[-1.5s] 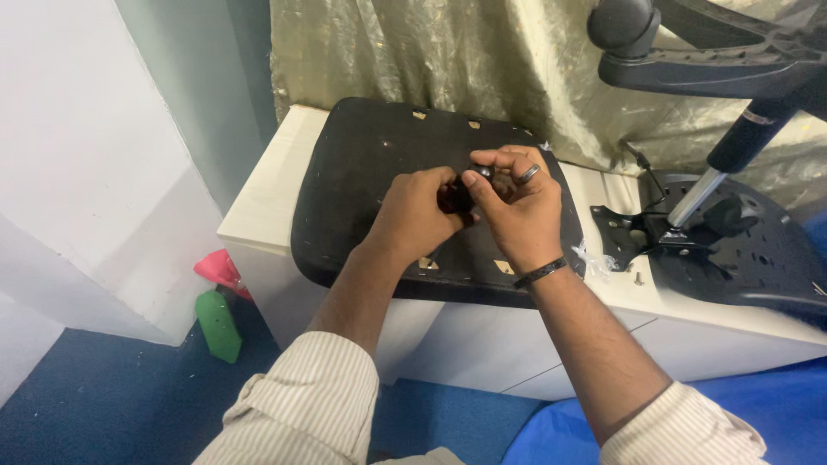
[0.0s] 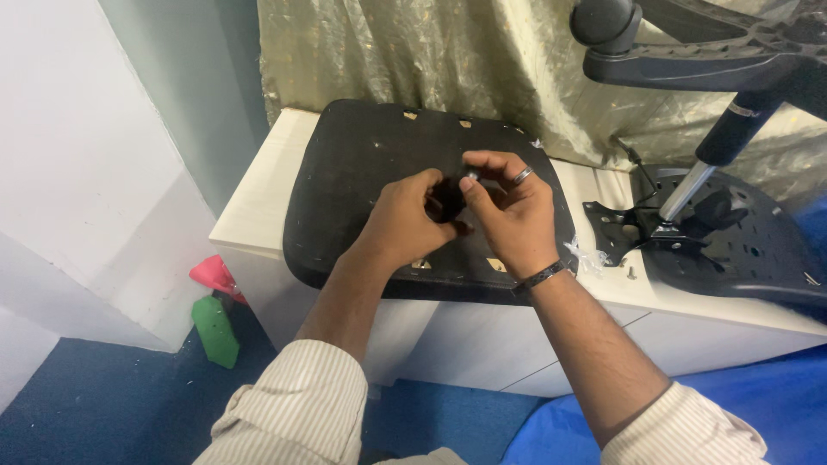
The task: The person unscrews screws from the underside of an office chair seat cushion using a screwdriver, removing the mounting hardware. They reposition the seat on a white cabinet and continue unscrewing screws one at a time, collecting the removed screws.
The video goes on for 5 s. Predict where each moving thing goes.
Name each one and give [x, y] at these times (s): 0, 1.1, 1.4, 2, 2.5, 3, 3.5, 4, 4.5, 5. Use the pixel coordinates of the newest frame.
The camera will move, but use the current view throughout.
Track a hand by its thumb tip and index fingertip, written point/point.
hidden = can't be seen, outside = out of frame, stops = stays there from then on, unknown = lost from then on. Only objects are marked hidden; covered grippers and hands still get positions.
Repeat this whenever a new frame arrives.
black-handled screwdriver: [447, 200] [444, 223] [439, 233] [446, 234] [450, 238] [434, 227] [447, 230] [442, 229] [448, 221] [440, 224]
left hand: [465, 228]/[447, 204] [417, 267]/[426, 263] [419, 285]/[423, 271] [416, 283]/[415, 277] [410, 276]/[417, 269] [447, 245]/[446, 230] [456, 249]/[446, 229] [457, 246]/[452, 220] [449, 243]/[448, 234] [447, 248]/[437, 232]
right hand: [465, 184]/[467, 161] [463, 195]/[464, 170] [452, 203]/[453, 183] [461, 205]/[469, 188] [476, 210]/[476, 191] [444, 205]/[454, 188] [461, 214]/[466, 194] [455, 208]/[463, 193] [462, 209]/[463, 180] [450, 206]/[459, 184]

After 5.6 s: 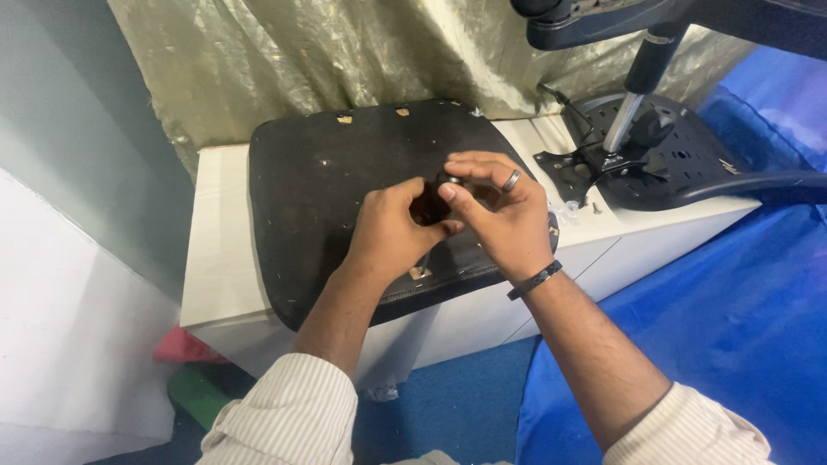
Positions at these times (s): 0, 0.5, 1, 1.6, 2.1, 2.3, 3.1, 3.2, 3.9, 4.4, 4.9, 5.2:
black-handled screwdriver: [434, 209] [437, 211] [442, 211] [443, 209] [443, 215] [444, 216] [444, 218] [444, 220] [443, 217] [451, 220] [439, 228] [443, 228]
left hand: [456, 225]/[432, 212] [460, 224]/[442, 205] [452, 228]/[438, 211] [439, 227]/[440, 190] [450, 230]/[435, 215] [446, 239]/[440, 226] [452, 232]/[435, 223] [456, 234]/[440, 217] [459, 235]/[442, 219] [461, 239]/[451, 223] [461, 239]/[448, 215] [461, 240]/[440, 221]
right hand: [448, 192]/[449, 169] [455, 183]/[458, 161] [460, 179]/[452, 166] [465, 177]/[455, 158] [453, 198]/[453, 171] [462, 195]/[452, 166] [447, 196]/[453, 173] [452, 194]/[456, 175] [454, 198]/[454, 172] [452, 206]/[457, 174] [445, 218]/[448, 195] [446, 217]/[449, 191]

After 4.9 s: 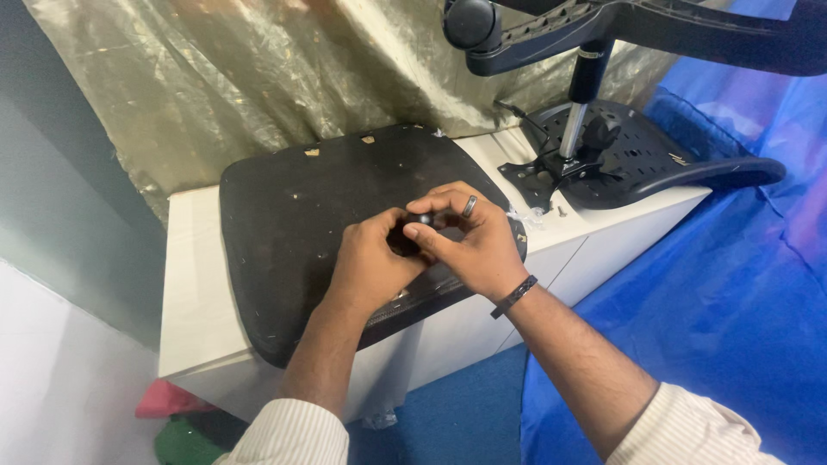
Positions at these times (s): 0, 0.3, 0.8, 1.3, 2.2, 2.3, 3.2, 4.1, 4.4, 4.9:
black-handled screwdriver: [408, 242] [412, 242] [409, 237] [410, 232] [412, 236] [411, 236] [413, 232] [414, 232] [411, 228] [407, 221]
left hand: [430, 251]/[417, 229] [431, 251]/[410, 235] [430, 245]/[415, 228] [428, 244]/[411, 232] [433, 246]/[413, 229] [432, 248]/[414, 239] [426, 247]/[409, 227] [431, 245]/[416, 232] [432, 233]/[413, 220] [423, 232]/[409, 213]
right hand: [412, 232]/[413, 210] [413, 231]/[413, 207] [417, 218]/[416, 196] [422, 217]/[417, 195] [418, 221]/[415, 201] [425, 221]/[421, 198] [424, 220]/[419, 197] [419, 217]/[420, 193] [416, 214]/[417, 187] [417, 196]/[399, 170]

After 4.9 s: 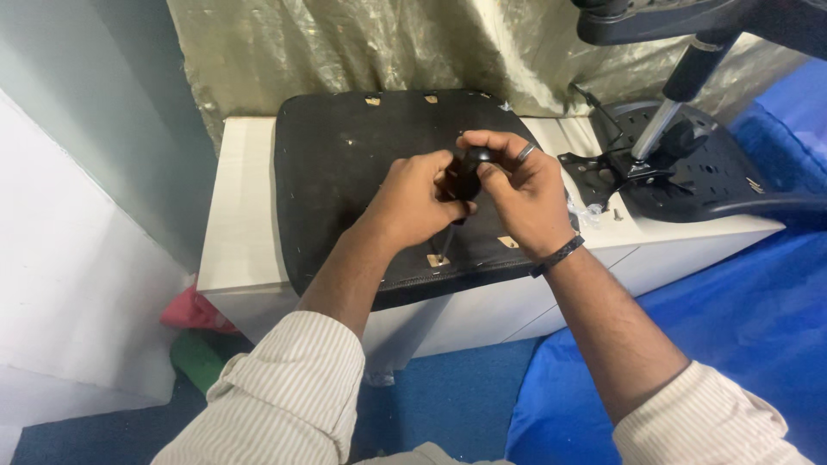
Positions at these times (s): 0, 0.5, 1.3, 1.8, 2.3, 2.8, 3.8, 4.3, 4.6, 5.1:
left hand: [478, 205]/[466, 183] [470, 230]/[457, 212] [475, 215]/[459, 209] [481, 210]/[459, 193] [471, 211]/[456, 202] [474, 217]/[451, 192] [467, 251]/[451, 236] [473, 217]/[460, 206] [475, 219]/[460, 201] [478, 218]/[453, 197]
right hand: [479, 166]/[467, 135] [475, 164]/[475, 144] [475, 175]/[472, 148] [469, 178]/[468, 150] [475, 172]/[471, 141] [465, 171]/[464, 152] [488, 174]/[479, 152] [478, 168]/[468, 145] [479, 169]/[472, 142] [473, 180]/[471, 158]

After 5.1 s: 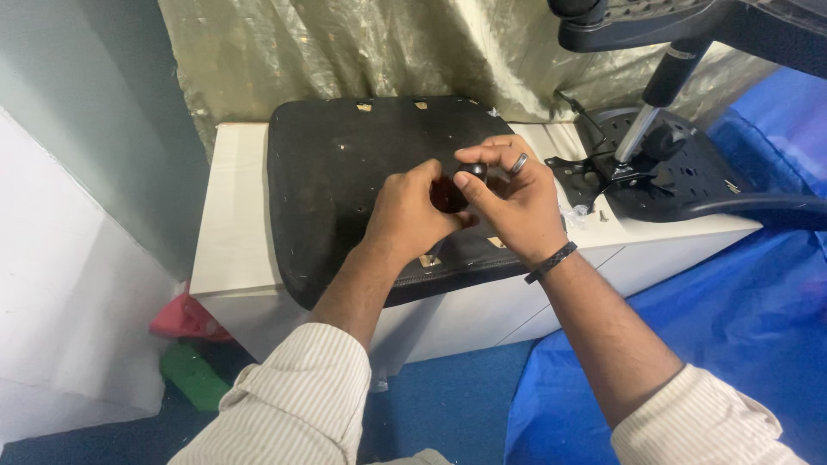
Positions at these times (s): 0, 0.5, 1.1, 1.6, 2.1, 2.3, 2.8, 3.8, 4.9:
left hand: [469, 219]/[444, 199] [469, 214]/[452, 196] [467, 222]/[447, 201] [465, 208]/[460, 192] [476, 210]/[450, 189] [477, 206]/[459, 187] [471, 221]/[455, 204] [475, 212]/[455, 200] [472, 219]/[456, 194]
right hand: [463, 182]/[461, 160] [474, 173]/[469, 146] [465, 170]/[464, 149] [480, 165]/[475, 137] [467, 178]/[468, 154] [477, 172]/[469, 151] [469, 176]/[468, 156] [472, 179]/[472, 154] [472, 178]/[469, 161]

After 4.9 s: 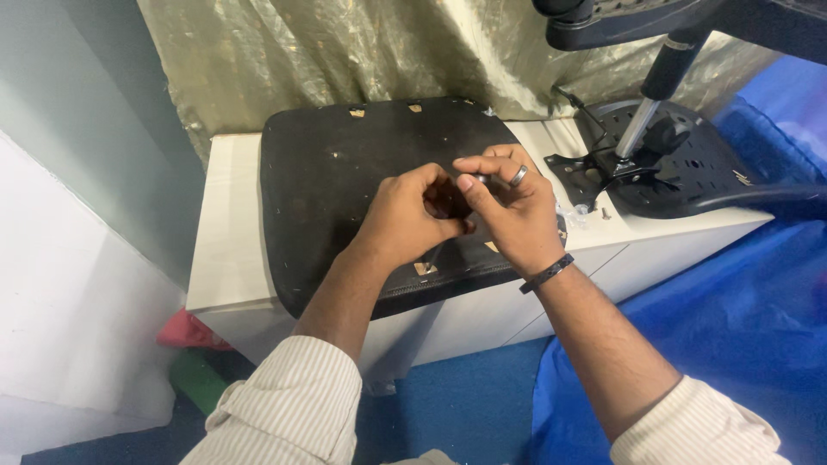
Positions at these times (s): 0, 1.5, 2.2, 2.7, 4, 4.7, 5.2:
left hand: [466, 224]/[449, 199] [476, 210]/[450, 185] [462, 205]/[441, 192] [481, 203]/[445, 143] [460, 218]/[449, 187] [464, 220]/[440, 203] [455, 217]/[442, 202]

